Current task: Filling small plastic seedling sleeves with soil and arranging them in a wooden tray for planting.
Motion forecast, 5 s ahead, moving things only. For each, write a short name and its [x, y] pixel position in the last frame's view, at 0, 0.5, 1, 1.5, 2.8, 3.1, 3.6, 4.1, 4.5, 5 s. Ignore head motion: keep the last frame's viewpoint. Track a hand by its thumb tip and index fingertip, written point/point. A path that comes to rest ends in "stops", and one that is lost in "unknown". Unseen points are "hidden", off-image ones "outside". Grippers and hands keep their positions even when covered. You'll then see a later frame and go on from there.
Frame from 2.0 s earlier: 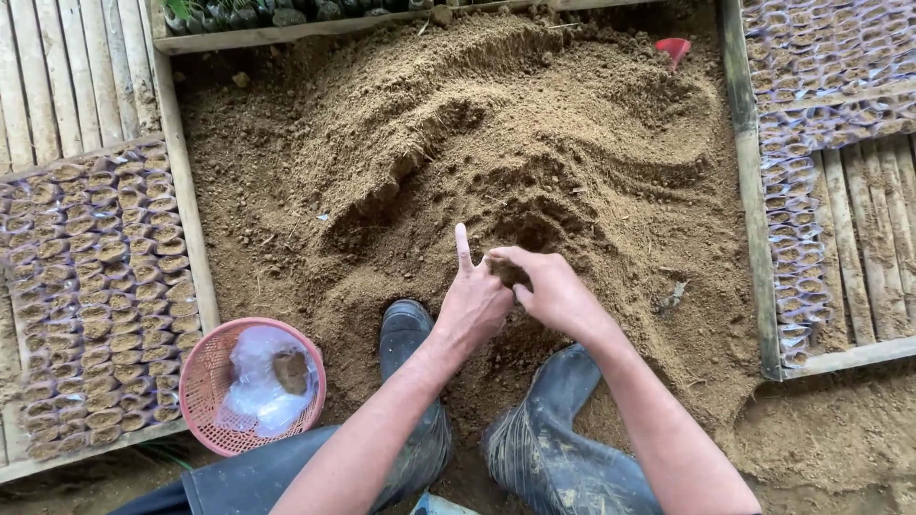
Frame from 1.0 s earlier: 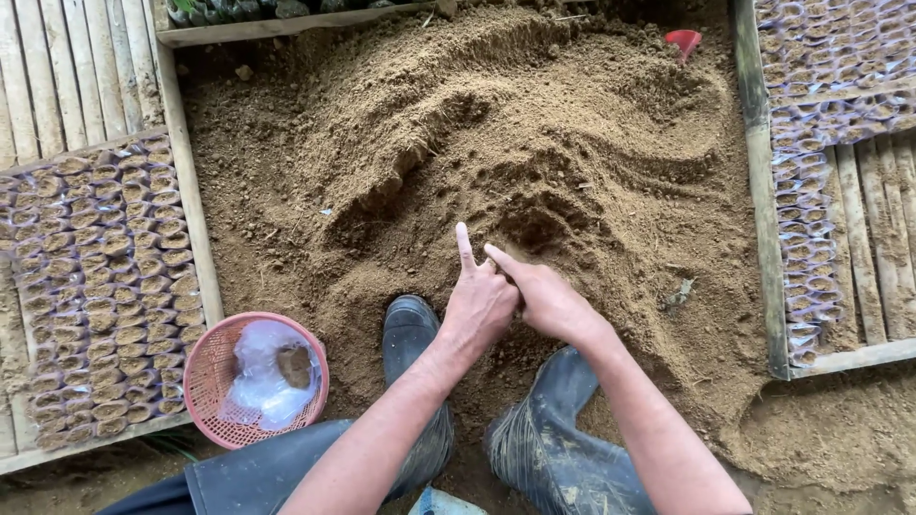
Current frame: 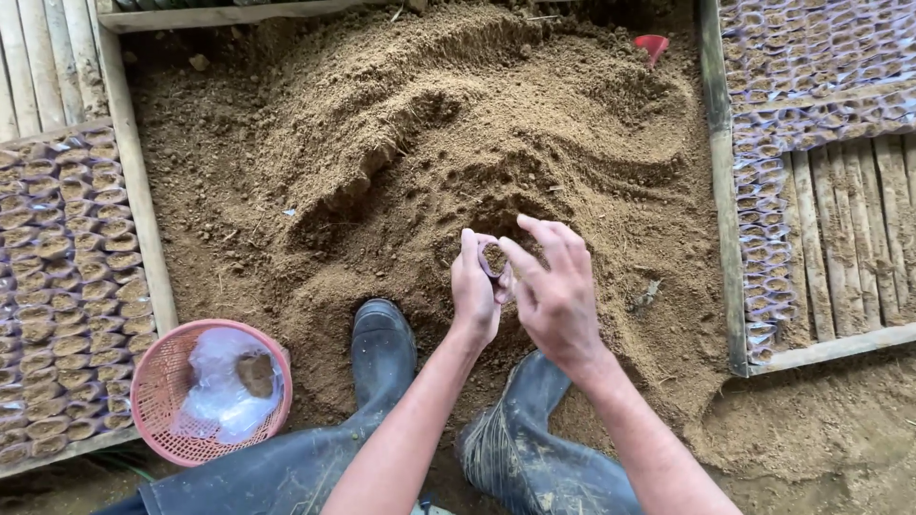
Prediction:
small soil-filled plastic sleeve: [492, 260] [462, 257] [436, 255] [460, 256] [453, 255] [476, 257] [445, 253] [463, 252] [478, 251] [472, 255]
left hand: [463, 229]/[501, 243] [435, 225]/[470, 239] [417, 226]/[439, 243] [439, 228]/[465, 243] [436, 230]/[458, 242] [457, 229]/[477, 243] [433, 228]/[454, 238] [453, 223]/[470, 238] [460, 223]/[482, 234] [458, 227]/[485, 245]
right hand: [527, 264]/[502, 239] [520, 258]/[504, 218] [500, 253]/[497, 237] [527, 243]/[518, 214] [510, 244]/[502, 234] [495, 249]/[479, 234] [476, 287]/[474, 254] [512, 235]/[503, 212] [506, 252]/[487, 218] [493, 269]/[480, 260]

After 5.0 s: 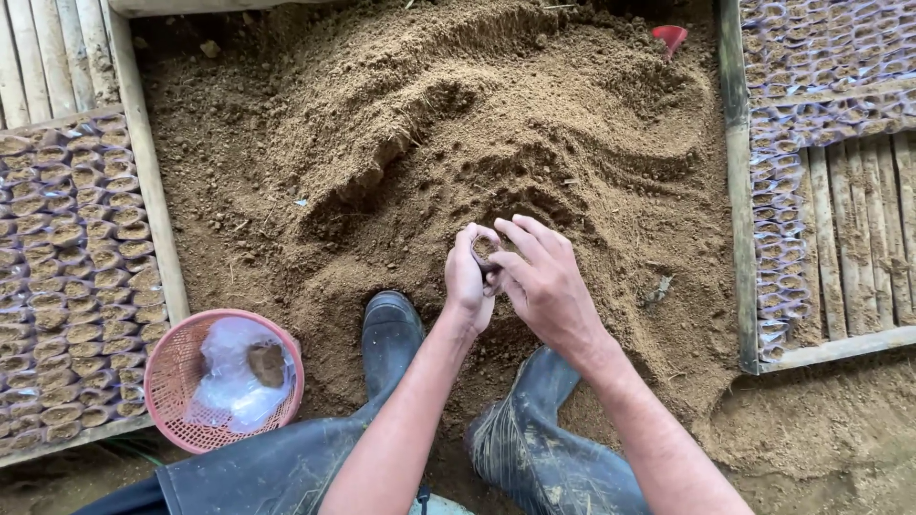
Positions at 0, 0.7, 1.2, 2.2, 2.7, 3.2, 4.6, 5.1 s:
small soil-filled plastic sleeve: [484, 252] [473, 259] [462, 251] [488, 243] [480, 246] [451, 254] [479, 247] [448, 242]
left hand: [470, 223]/[497, 242] [464, 229]/[484, 246] [445, 221]/[467, 236] [464, 216]/[491, 233] [467, 219]/[497, 235] [445, 226]/[460, 242] [474, 223]/[494, 240] [439, 211]/[456, 227]
right hand: [505, 266]/[492, 256] [500, 271]/[468, 248] [509, 261]/[498, 246] [520, 260]/[511, 205] [500, 271]/[483, 236] [501, 269]/[501, 228] [498, 270]/[482, 236] [500, 271]/[493, 248]

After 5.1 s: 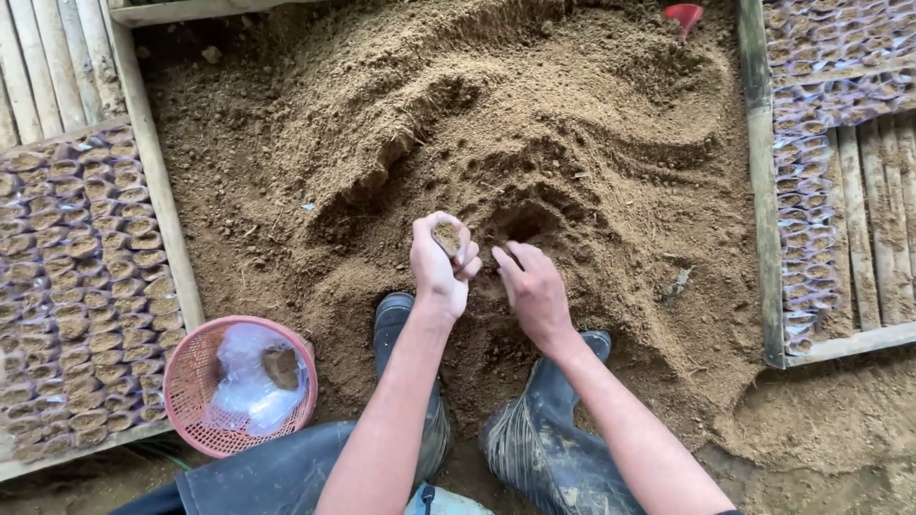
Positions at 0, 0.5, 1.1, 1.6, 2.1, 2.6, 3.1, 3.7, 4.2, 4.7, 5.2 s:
small soil-filled plastic sleeve: [447, 240] [463, 242] [478, 240] [466, 239] [461, 249] [482, 237] [481, 241] [482, 249] stops
left hand: [436, 209]/[454, 225] [451, 221]/[472, 231] [466, 222]/[493, 223] [457, 218]/[470, 235] [448, 224]/[468, 236] [461, 212]/[490, 223] [464, 214]/[496, 221] [468, 231]/[491, 238] [460, 223]/[489, 233] [462, 222]/[491, 235] [464, 212]/[498, 231]
right hand: [502, 268]/[494, 246] [555, 233]/[546, 209] [481, 260]/[485, 221] [473, 270]/[472, 221] [528, 244]/[526, 220] [502, 253]/[510, 200] [473, 271]/[483, 229] [486, 270]/[489, 234] [474, 281]/[481, 238] stops

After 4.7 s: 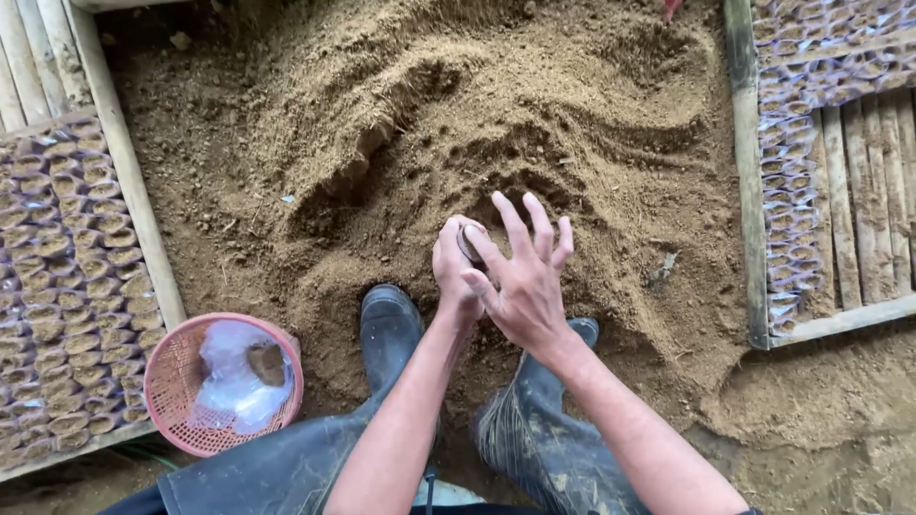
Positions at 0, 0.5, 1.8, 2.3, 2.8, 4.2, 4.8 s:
left hand: [451, 218]/[481, 231] [453, 208]/[487, 227] [451, 209]/[483, 223] [440, 206]/[475, 228] [435, 213]/[463, 241] [447, 207]/[485, 231] [452, 217]/[487, 236]
right hand: [461, 273]/[470, 230] [461, 279]/[471, 236] [516, 261]/[488, 258] [507, 260]/[463, 220] [487, 256]/[454, 234] [513, 250]/[475, 233] [504, 249]/[470, 237]

